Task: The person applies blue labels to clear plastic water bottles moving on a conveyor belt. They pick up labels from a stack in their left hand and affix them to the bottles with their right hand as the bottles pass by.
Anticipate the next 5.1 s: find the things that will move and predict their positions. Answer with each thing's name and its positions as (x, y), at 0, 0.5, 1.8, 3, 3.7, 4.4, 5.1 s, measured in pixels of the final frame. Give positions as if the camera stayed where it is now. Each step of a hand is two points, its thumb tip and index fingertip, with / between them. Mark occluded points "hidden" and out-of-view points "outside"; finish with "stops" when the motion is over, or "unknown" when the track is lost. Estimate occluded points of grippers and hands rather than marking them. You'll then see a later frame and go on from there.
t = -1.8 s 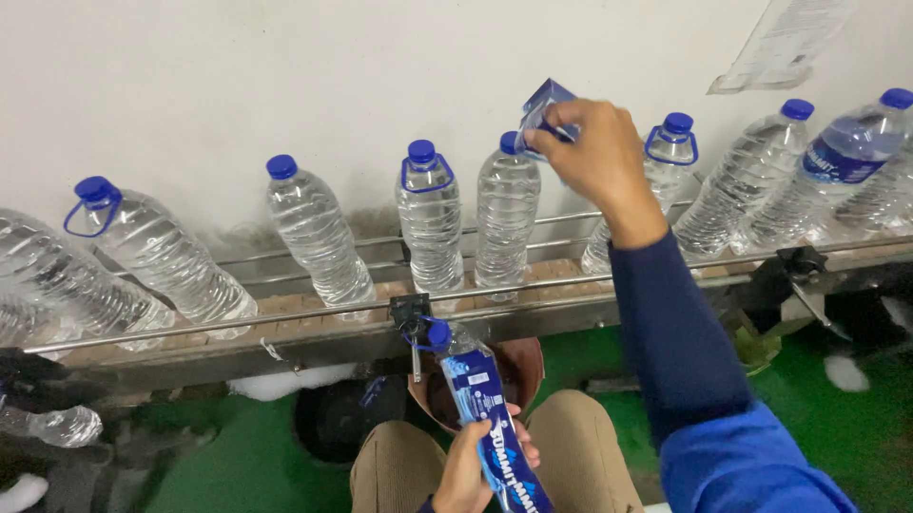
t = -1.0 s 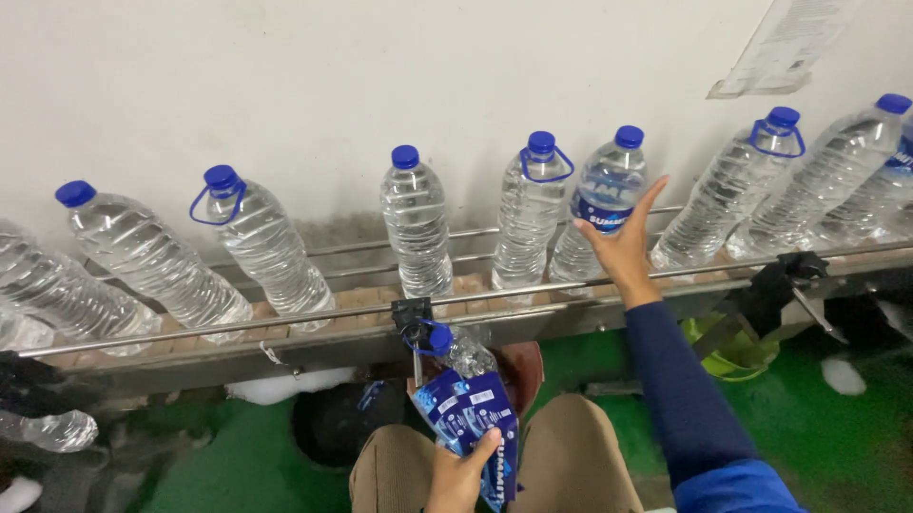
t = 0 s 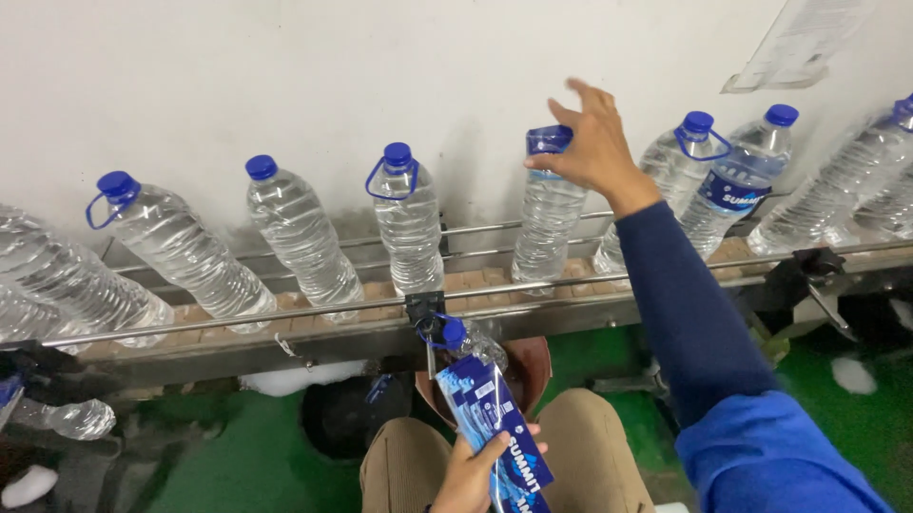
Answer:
stack of blue labels: (496, 432) (483, 433) (462, 448) (435, 483) (443, 485) (427, 465) (453, 468)
blue sleeve label: (551, 150) (627, 188) (759, 193) hidden hidden hidden hidden
blue sleeve label: hidden hidden (522, 169) (647, 202) (647, 202) (647, 202) hidden
blue sleeve label: hidden hidden hidden (459, 187) (524, 198) (597, 207) (597, 207)
left hand: (507, 427)/(510, 413) (503, 432)/(487, 415) (478, 447)/(479, 439) (433, 474)/(462, 456) (465, 478)/(461, 476) (450, 458)/(438, 444) (456, 460)/(479, 447)
right hand: (526, 165)/(550, 103) (602, 198)/(687, 155) (509, 188)/(568, 112) (449, 192)/(460, 197) (495, 217)/(584, 165) (485, 335)/(538, 260) (478, 149)/(494, 133)

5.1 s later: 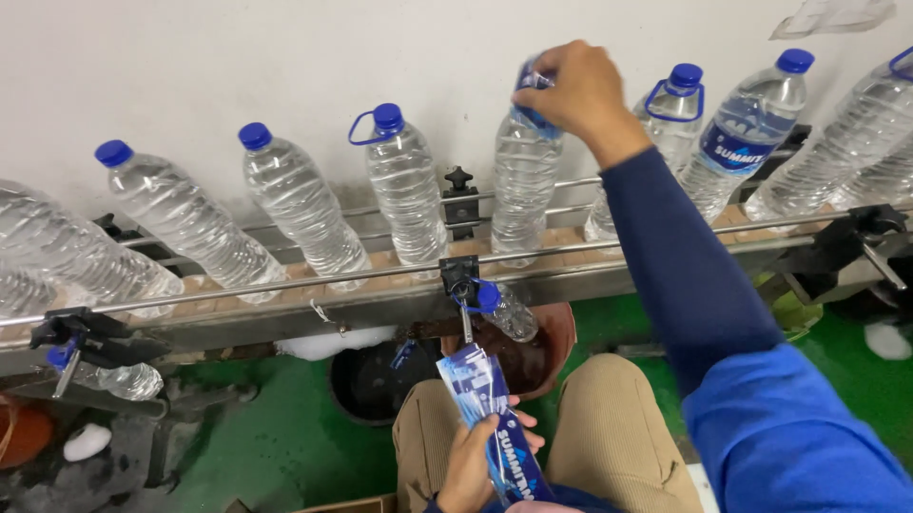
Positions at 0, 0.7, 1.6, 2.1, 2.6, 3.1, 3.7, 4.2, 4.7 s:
stack of blue labels: (492, 420) (490, 418) (488, 405) (509, 389) (527, 403) (506, 390) (513, 399) stops
blue sleeve label: (536, 97) (650, 103) outside outside outside outside outside hidden hidden
blue sleeve label: hidden hidden hidden (584, 284) (700, 83) (865, 108) stops
blue sleeve label: hidden hidden hidden hidden hidden hidden (638, 106) (630, 92) (687, 101)
left hand: (495, 413)/(517, 401) (509, 414)/(495, 398) (513, 397)/(507, 404) (512, 377)/(525, 363) (544, 405)/(522, 395) (529, 383)/(501, 371) (512, 390)/(535, 378) (531, 405)/(510, 396) (533, 399)/(508, 401)
right hand: (514, 96)/(529, 78) (605, 121)/(741, 77) (621, 216)/(717, 155) (575, 274)/(583, 283) (636, 91)/(679, 34) (634, 183)/(764, 133) (573, 125)/(577, 134) (601, 79)/(612, 55) (644, 109)/(763, 52)

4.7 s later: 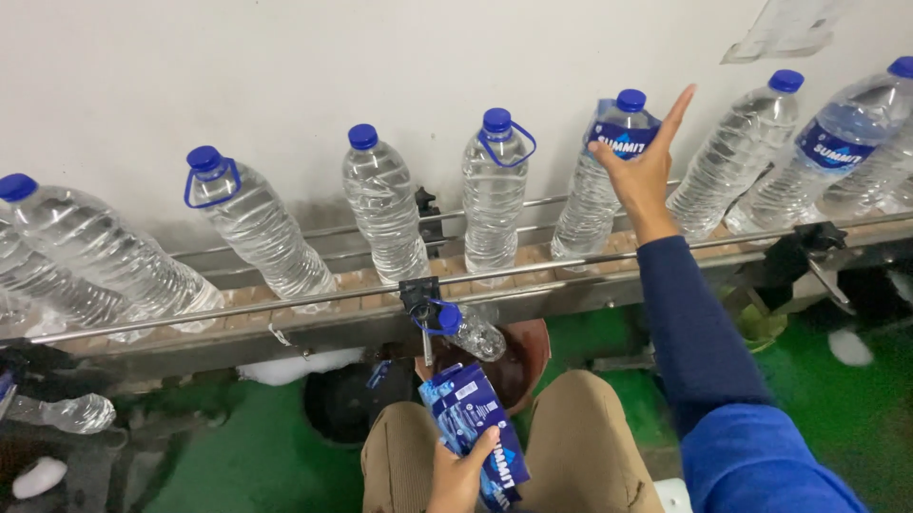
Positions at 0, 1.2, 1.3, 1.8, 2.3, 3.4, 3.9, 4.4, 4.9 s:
stack of blue labels: (475, 427) (485, 437) (479, 436) (464, 436) (472, 438) (412, 428) (437, 460) (434, 444) (350, 440)
blue sleeve label: (622, 135) (756, 168) (756, 168) (756, 168) (756, 168) hidden hidden hidden hidden
blue sleeve label: hidden (523, 128) (535, 145) (653, 102) (675, 152) (790, 165) (790, 165) hidden hidden
blue sleeve label: hidden hidden hidden hidden hidden (408, 458) (371, 167) (447, 205) (494, 226)
left hand: (494, 424)/(472, 425) (496, 431)/(509, 419) (492, 433)/(497, 423) (483, 432)/(461, 426) (492, 436)/(472, 423) (444, 414)/(433, 412) (444, 445)/(458, 432) (448, 436)/(439, 432) (384, 422)/(362, 409)
right hand: (593, 138)/(697, 87) (502, 130)/(522, 92) (519, 116)/(544, 77) (646, 97)/(724, 52) (636, 161)/(752, 107) (479, 411)/(467, 416) (362, 172)/(380, 112) (448, 213)/(528, 159) (420, 456)/(409, 442)

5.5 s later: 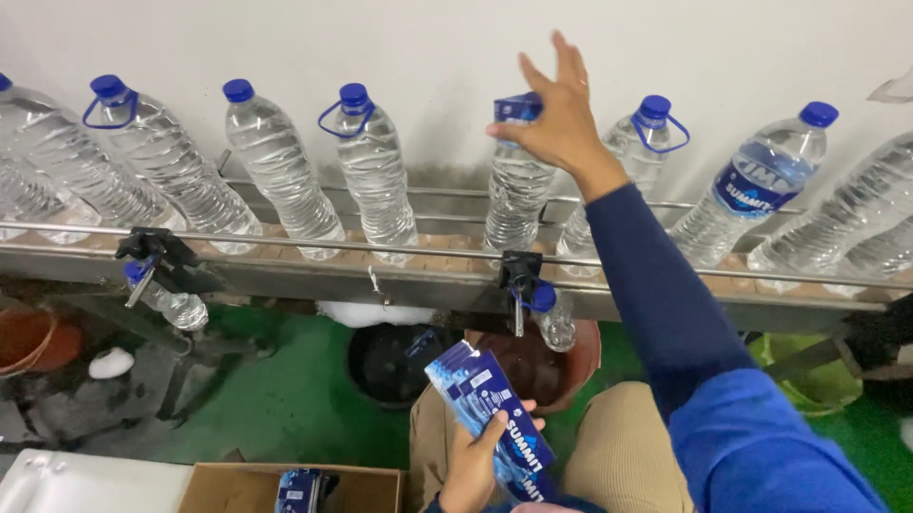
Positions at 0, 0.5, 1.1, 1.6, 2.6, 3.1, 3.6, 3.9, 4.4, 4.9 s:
stack of blue labels: (492, 416) (500, 413) (423, 391) (481, 417) (398, 399) (467, 414) (476, 407) (474, 404) (463, 388) (492, 404)
blue sleeve label: (519, 121) (582, 177) (656, 179) (656, 179) (656, 179) hidden hidden hidden hidden hidden
blue sleeve label: hidden hidden (488, 375) (454, 121) (742, 180) stops
blue sleeve label: hidden hidden hidden hidden (462, 396) (431, 100) (501, 134) (530, 180) outside outside
blue sleeve label: hidden hidden hidden hidden hidden hidden hidden hidden (509, 299) (544, 126)
left hand: (504, 406)/(514, 397) (518, 407)/(510, 401) (465, 382)/(458, 373) (495, 409)/(508, 397) (434, 391)/(411, 372) (475, 407)/(492, 394) (500, 407)/(494, 400) (503, 409)/(488, 398) (474, 381)/(483, 366) (502, 398)/(501, 388)
right hand: (488, 133)/(522, 57) (552, 198)/(648, 144) (523, 400)/(537, 397) (440, 140)/(458, 78) (472, 401)/(475, 398) (412, 98)/(437, 100) (475, 153)/(562, 77) (496, 208)/(590, 146) (520, 287)/(511, 286) (542, 136)/(542, 81)

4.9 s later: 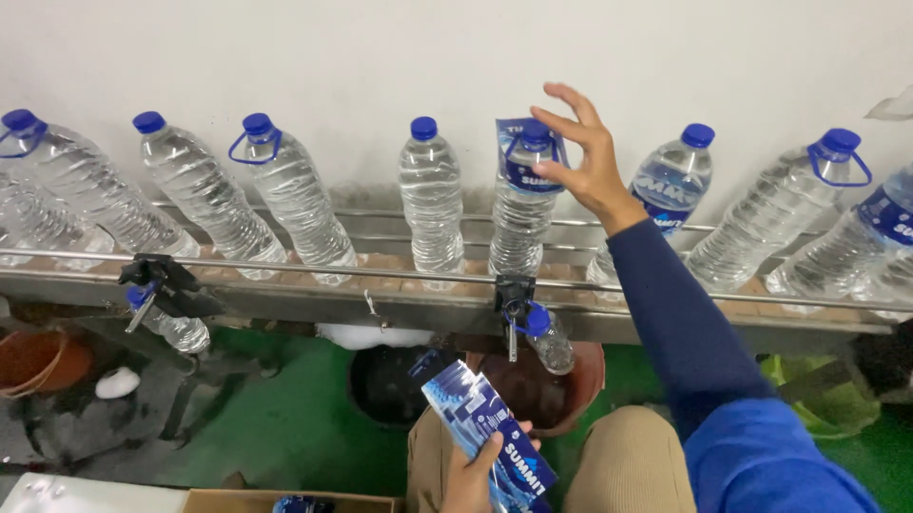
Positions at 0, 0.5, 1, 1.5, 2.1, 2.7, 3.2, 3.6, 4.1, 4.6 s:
stack of blue labels: (488, 430) (497, 430) (488, 410) (542, 438) (531, 431) (516, 424) (528, 433) (530, 436) (531, 434) (480, 413)
blue sleeve label: (531, 157) (604, 204) outside outside outside outside outside outside hidden hidden
blue sleeve label: hidden hidden (606, 365) (652, 158) (730, 209) (893, 218) stops
blue sleeve label: hidden hidden hidden hidden hidden (604, 276) (652, 133) (669, 150) (730, 209) (815, 213)
left hand: (498, 425)/(498, 413) (518, 425)/(502, 415) (518, 413)/(524, 419) (557, 439)/(564, 432) (554, 430)/(529, 415) (512, 405)/(541, 399) (545, 437)/(531, 425) (552, 437)/(525, 426) (553, 430)/(529, 417) (518, 414)/(501, 398)
right hand: (532, 164)/(532, 110) (575, 236)/(668, 163) (581, 362)/(570, 370) (612, 156)/(653, 94) (678, 229)/(802, 196) (570, 253)/(566, 262) (623, 129)/(629, 136) (651, 139)/(725, 81) (672, 220)/(805, 196) (595, 423)/(577, 427)

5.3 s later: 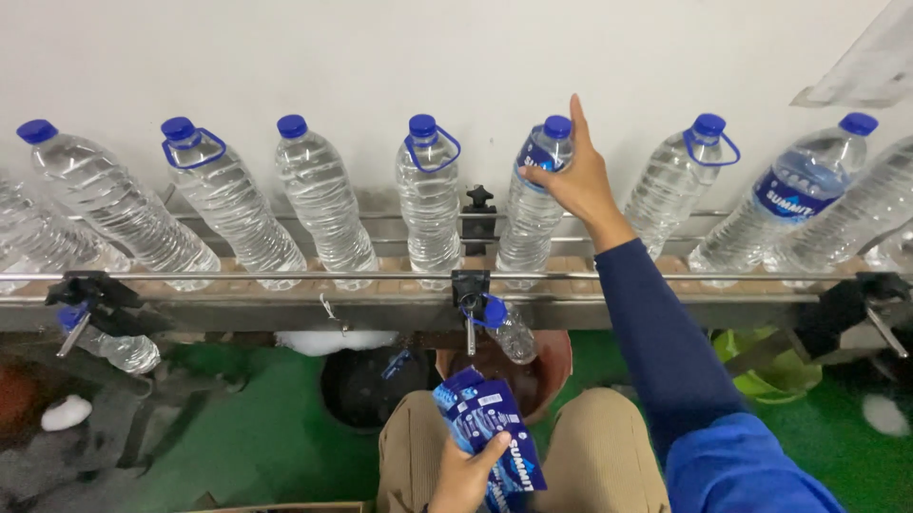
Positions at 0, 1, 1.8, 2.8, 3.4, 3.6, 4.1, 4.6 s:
stack of blue labels: (489, 432) (423, 412) (486, 440) (460, 416) (481, 430) (487, 430) (449, 406) (403, 408)
blue sleeve label: (544, 160) (670, 189) (670, 189) (670, 189) hidden hidden hidden hidden
blue sleeve label: hidden (502, 382) (550, 154) (763, 186) stops
blue sleeve label: hidden hidden hidden (496, 343) (542, 144) (575, 155) (632, 189) (632, 189)
left hand: (505, 428)/(490, 411) (463, 402)/(450, 393) (503, 438)/(487, 418) (476, 411)/(481, 396) (499, 422)/(494, 415) (508, 429)/(490, 416) (478, 407)/(466, 399) (443, 414)/(428, 398)
right hand: (521, 171)/(577, 96) (525, 392)/(521, 401) (525, 173)/(594, 99) (510, 312)/(505, 311) (519, 156)/(563, 90) (546, 175)/(642, 110) (482, 427)/(485, 331) (461, 416)/(462, 399)

